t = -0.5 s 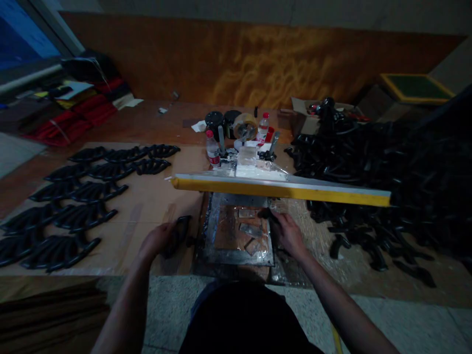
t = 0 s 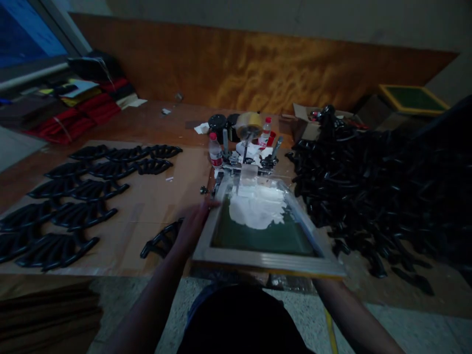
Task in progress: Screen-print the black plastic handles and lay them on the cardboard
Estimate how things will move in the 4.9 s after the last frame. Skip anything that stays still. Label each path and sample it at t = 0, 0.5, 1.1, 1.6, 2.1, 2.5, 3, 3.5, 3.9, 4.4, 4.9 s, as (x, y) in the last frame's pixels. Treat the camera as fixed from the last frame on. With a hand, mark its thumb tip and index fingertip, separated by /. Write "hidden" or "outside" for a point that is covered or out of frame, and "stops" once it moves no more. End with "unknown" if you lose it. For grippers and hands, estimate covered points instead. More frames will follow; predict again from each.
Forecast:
aluminium screen-printing frame: (260, 221) (252, 227) (251, 227) (270, 202) (260, 172) stops
ink squeegee: (249, 177) (245, 210) (244, 232) (251, 161) stops
black plastic handle: (185, 226) (185, 226) (185, 226) (185, 226) (185, 226) (181, 226) (187, 220) (185, 219) (185, 220) (182, 218) (181, 217)
black plastic handle: (170, 233) (170, 233) (170, 233) (170, 233) (170, 233) (170, 233) (172, 225) (170, 223) (171, 222) (168, 218) (168, 217)
black plastic handle: (162, 241) (162, 241) (162, 241) (162, 241) (162, 241) (162, 241) (164, 230) (161, 226) (160, 224) (158, 220) (158, 219)
black plastic handle: (151, 249) (151, 249) (151, 249) (151, 249) (151, 249) (151, 249) (151, 233) (147, 230) (146, 227) (145, 221) (145, 221)
black plastic handle: hidden hidden hidden hidden (213, 232) (100, 273) (109, 241) (106, 238) (108, 231) (111, 221) (113, 221)
left hand: (207, 201)/(219, 204) (220, 228)/(217, 219) (220, 228)/(217, 221) unknown

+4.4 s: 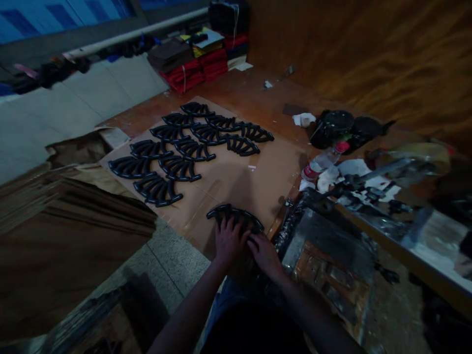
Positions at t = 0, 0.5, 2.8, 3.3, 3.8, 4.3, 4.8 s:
aluminium screen-printing frame: (417, 246) (417, 246) (417, 246) (417, 246) (417, 246) (417, 246) (422, 291)
black plastic handle: (256, 225) (257, 224) hidden hidden hidden (271, 188) (271, 188)
black plastic handle: (246, 220) (246, 219) hidden hidden hidden (261, 183) (261, 183)
black plastic handle: (236, 215) (236, 215) hidden hidden hidden (253, 180) (253, 180)
black plastic handle: (226, 211) (226, 211) hidden hidden hidden (244, 176) (244, 176)
black plastic handle: (215, 213) (214, 211) hidden hidden hidden (236, 174) (236, 174)
black plastic handle: hidden hidden hidden outside outside (338, 293) (341, 297)
left hand: (247, 231)/(241, 225) (243, 239)/(241, 225) unknown
right hand: (249, 241)/(245, 234) (252, 241)/(247, 237) outside outside (446, 352)/(453, 336) (331, 292)/(320, 276) (326, 304)/(319, 291)

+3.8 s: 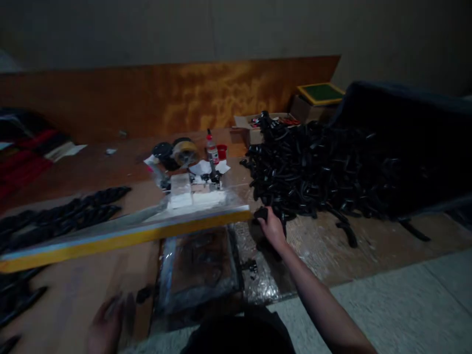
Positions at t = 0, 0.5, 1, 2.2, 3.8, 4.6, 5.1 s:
aluminium screen-printing frame: (155, 226) (155, 226) (173, 225) (210, 251) (218, 200) (212, 248) (214, 247)
ink squeegee: (181, 187) (181, 187) (181, 187) (195, 262) (187, 184) (187, 184) (192, 256)
black plastic handle: (262, 214) (194, 253) (190, 255) hidden (110, 284) (73, 305) (73, 305)
left hand: (123, 294)/(121, 292) (126, 276)/(130, 271) (88, 230)/(125, 222) (167, 266)/(169, 256) (133, 263)/(131, 277) (166, 273)/(164, 257) (168, 272)/(167, 258)
right hand: (261, 221)/(259, 211) (202, 255)/(193, 253) (197, 267)/(194, 264) (199, 262)/(192, 260) (234, 229)/(232, 220) (207, 214)/(204, 197) (205, 257)/(201, 260)

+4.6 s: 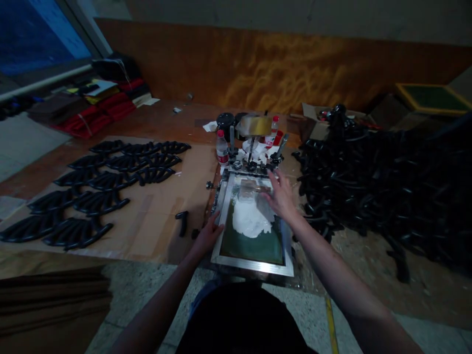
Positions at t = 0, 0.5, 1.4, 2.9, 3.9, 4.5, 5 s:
aluminium screen-printing frame: (254, 222) (254, 222) (280, 178) hidden (252, 221) (277, 196) (274, 179)
ink squeegee: (249, 190) (250, 221) (253, 155) (253, 155) (244, 227) (254, 158) (254, 158)
left hand: (223, 226)/(218, 212) (222, 225)/(219, 214) (216, 170)/(219, 166) unknown
right hand: (268, 191)/(269, 175) (258, 226)/(253, 227) (275, 203)/(278, 205) unknown

